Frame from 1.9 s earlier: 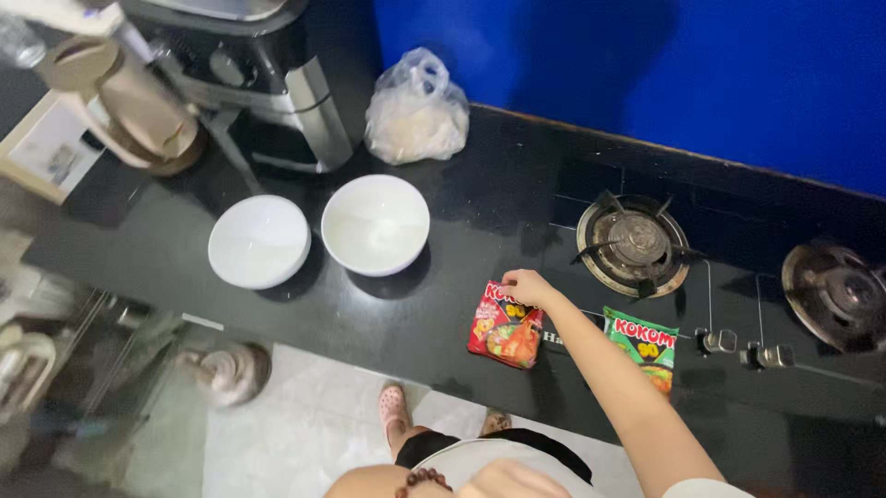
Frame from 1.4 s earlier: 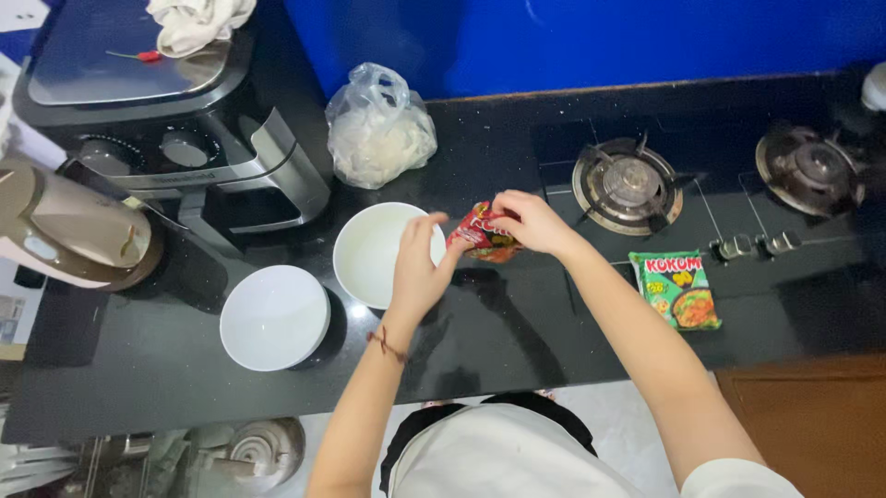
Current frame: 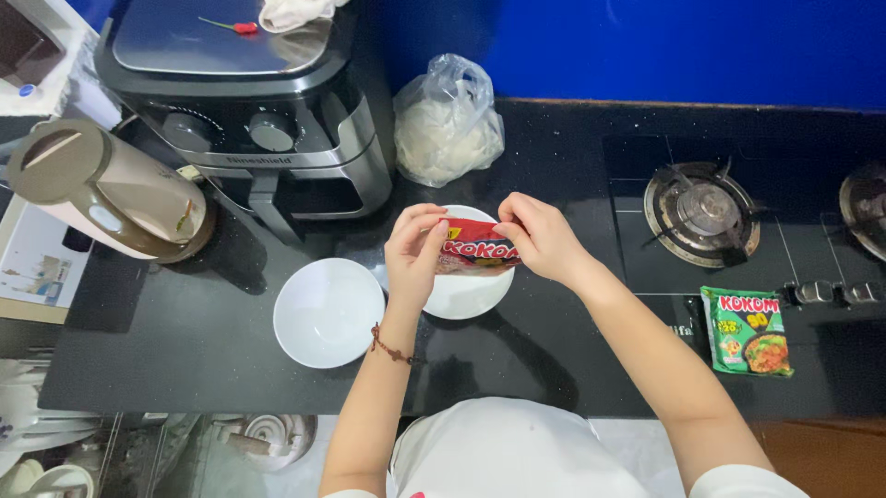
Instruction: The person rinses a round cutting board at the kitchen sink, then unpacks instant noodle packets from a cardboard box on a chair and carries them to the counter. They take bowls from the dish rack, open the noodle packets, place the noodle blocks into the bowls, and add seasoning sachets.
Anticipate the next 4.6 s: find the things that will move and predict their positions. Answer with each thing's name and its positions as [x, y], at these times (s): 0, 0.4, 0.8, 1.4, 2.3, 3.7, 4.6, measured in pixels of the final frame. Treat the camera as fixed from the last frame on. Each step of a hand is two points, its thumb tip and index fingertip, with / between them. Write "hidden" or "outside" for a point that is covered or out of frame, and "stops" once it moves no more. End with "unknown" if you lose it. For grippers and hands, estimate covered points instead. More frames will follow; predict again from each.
red instant noodle packet: [473, 248] [500, 286] [500, 292] [480, 312] outside hidden hidden
left hand: [443, 227]/[448, 222] [480, 238]/[482, 238] [499, 249]/[496, 247] [470, 259]/[464, 272] outside unknown
right hand: [501, 227]/[510, 223] [495, 262]/[499, 253] [499, 264]/[496, 260] [472, 281]/[485, 279] outside unknown

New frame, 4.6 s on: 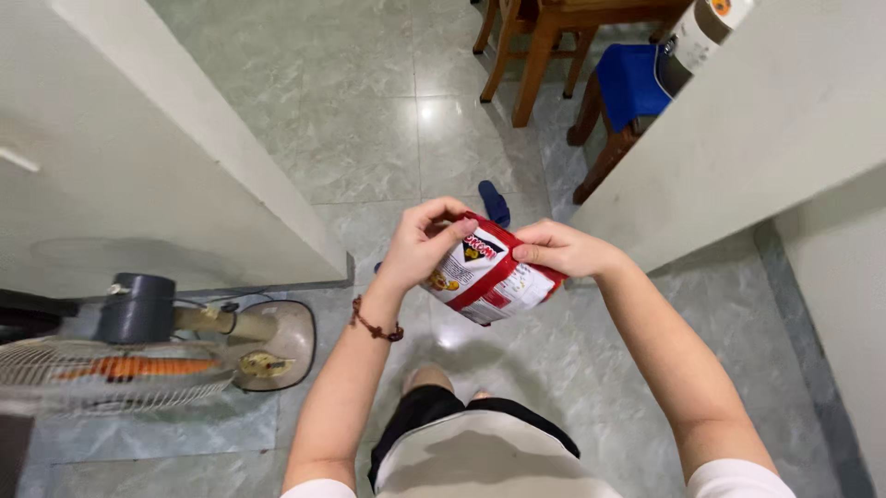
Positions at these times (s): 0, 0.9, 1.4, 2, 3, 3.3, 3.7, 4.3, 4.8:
red instant noodle packet: [487, 273] outside outside outside outside outside outside outside [325, 1]
left hand: [473, 223]/[475, 218] outside outside outside outside outside outside outside outside/[330, 12]
right hand: [516, 252]/[496, 256] outside outside outside outside outside outside outside [315, 17]/[322, 31]

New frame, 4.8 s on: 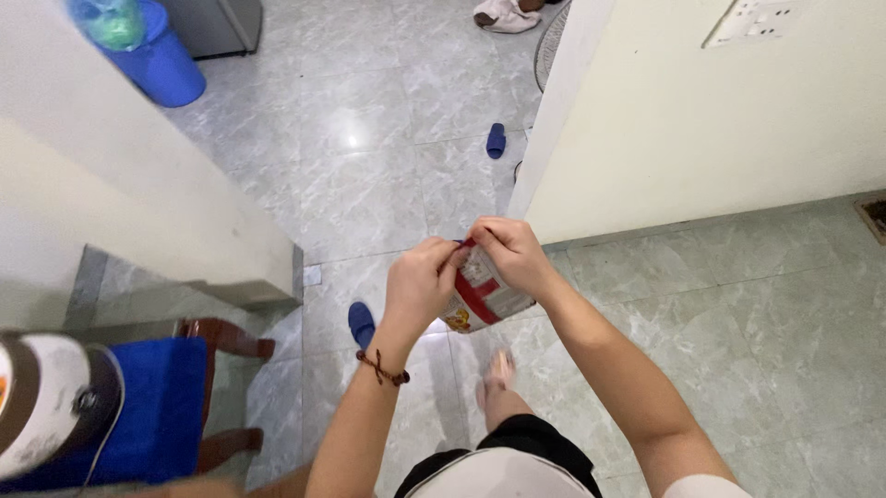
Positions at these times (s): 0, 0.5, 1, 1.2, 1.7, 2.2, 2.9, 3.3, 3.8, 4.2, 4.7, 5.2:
red instant noodle packet: [482, 288] [453, 136] [418, 83] [383, 26] outside outside outside outside outside outside outside outside
left hand: [465, 249]/[462, 249] [440, 105]/[434, 122] [395, 59]/[394, 58] [374, 5]/[370, 11] outside outside outside outside outside outside outside outside
right hand: [473, 229]/[472, 241] [430, 91]/[435, 101] [380, 28]/[390, 41] outside outside outside outside outside outside outside outside outside

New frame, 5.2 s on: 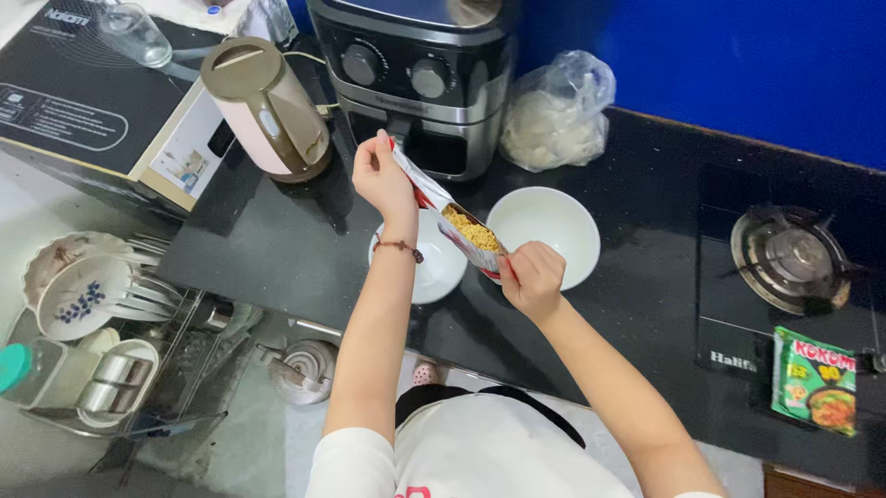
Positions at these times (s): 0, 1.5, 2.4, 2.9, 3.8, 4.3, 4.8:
red instant noodle packet: [460, 225] [482, 251] [547, 275] [535, 269] [543, 259] [545, 236] [530, 262]
yellow noodle block: [472, 231] [500, 231] hidden hidden [547, 242] [542, 241] [536, 239]
left hand: [380, 134]/[392, 142] [449, 263]/[447, 244] [505, 260]/[512, 236] [512, 266]/[501, 255] [521, 266]/[526, 231] [535, 216]/[529, 202] [505, 265]/[506, 243]
right hand: [500, 255]/[512, 266] [535, 245]/[535, 256] [613, 267]/[597, 273] [577, 247]/[566, 264] [566, 273]/[572, 266] [572, 224]/[588, 240] [545, 274]/[561, 262]

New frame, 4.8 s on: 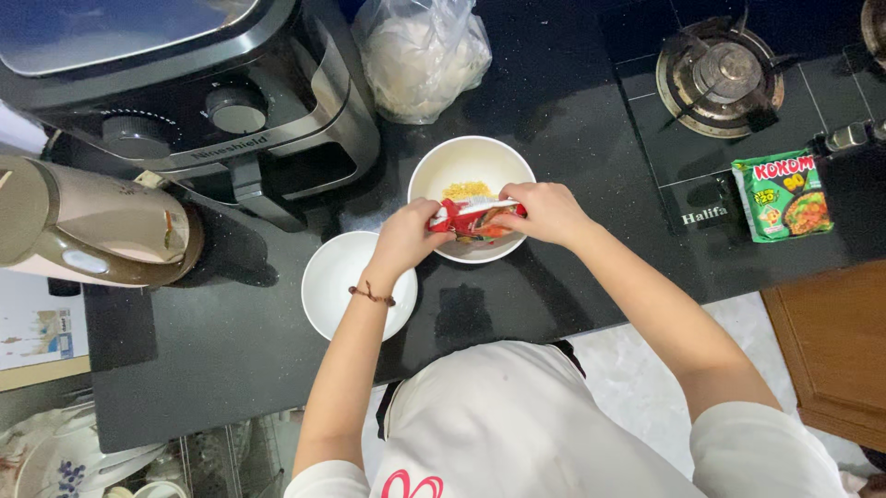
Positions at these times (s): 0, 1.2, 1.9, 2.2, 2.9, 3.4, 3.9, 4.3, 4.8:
red instant noodle packet: [473, 219] [465, 177] [461, 195] [454, 216] [598, 248] [598, 225] [741, 197] [674, 152] [674, 152]
green instant noodle packet: [782, 196] [782, 196] [782, 196] [782, 196] [782, 196] [782, 196] [782, 196] [782, 196] [764, 207]
larger white bowl: [472, 198] [472, 198] [472, 198] [462, 211] [564, 230] [567, 228] [548, 232] [505, 225] [527, 209]
yellow noodle block: [468, 194] [465, 218] [465, 218] [465, 239] [536, 237] [547, 243] [543, 240] [504, 232] [525, 218]
left hand: [451, 237]/[440, 213] [413, 197]/[412, 193] [430, 199]/[429, 190] [406, 190]/[372, 158] [515, 239]/[512, 205] [522, 240]/[504, 211] [498, 238]/[478, 214] [461, 248]/[445, 233] [489, 246]/[499, 250]
right hand: [495, 223]/[504, 200] [524, 163]/[525, 160] [496, 206]/[494, 192] [472, 196]/[494, 198] [591, 231]/[601, 227] [600, 215]/[606, 221] [733, 190]/[718, 182] [638, 180]/[672, 180] [704, 222]/[757, 201]

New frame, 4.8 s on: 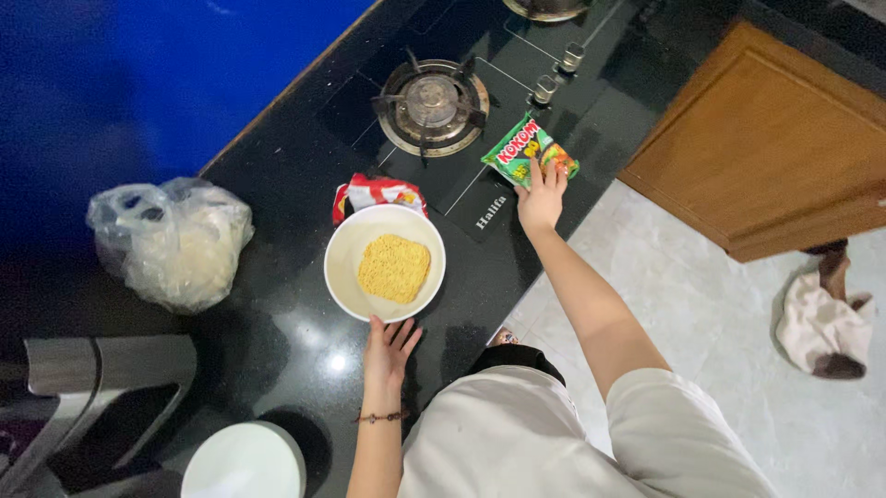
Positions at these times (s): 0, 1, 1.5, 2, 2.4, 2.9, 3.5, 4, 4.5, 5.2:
green instant noodle packet: [529, 154] [488, 229] [519, 238] [523, 258] [534, 258] [545, 217] [528, 229] [497, 249] [441, 244] [227, 393]
left hand: [370, 315]/[388, 309] [472, 221]/[466, 189] [507, 216]/[500, 213] [514, 224]/[501, 229] [527, 229]/[516, 230] [523, 220]/[519, 215] [485, 242]/[485, 235] [447, 263]/[445, 258] [385, 280]/[389, 275] [206, 453]/[216, 435]
right hand: [515, 183]/[533, 146] [528, 212]/[509, 211] [548, 234]/[524, 206] [518, 211]/[519, 216] [527, 196]/[535, 213] [552, 174]/[530, 179] [605, 132]/[573, 146] [665, 112]/[627, 125] [567, 142]/[547, 168] [283, 329]/[294, 320]

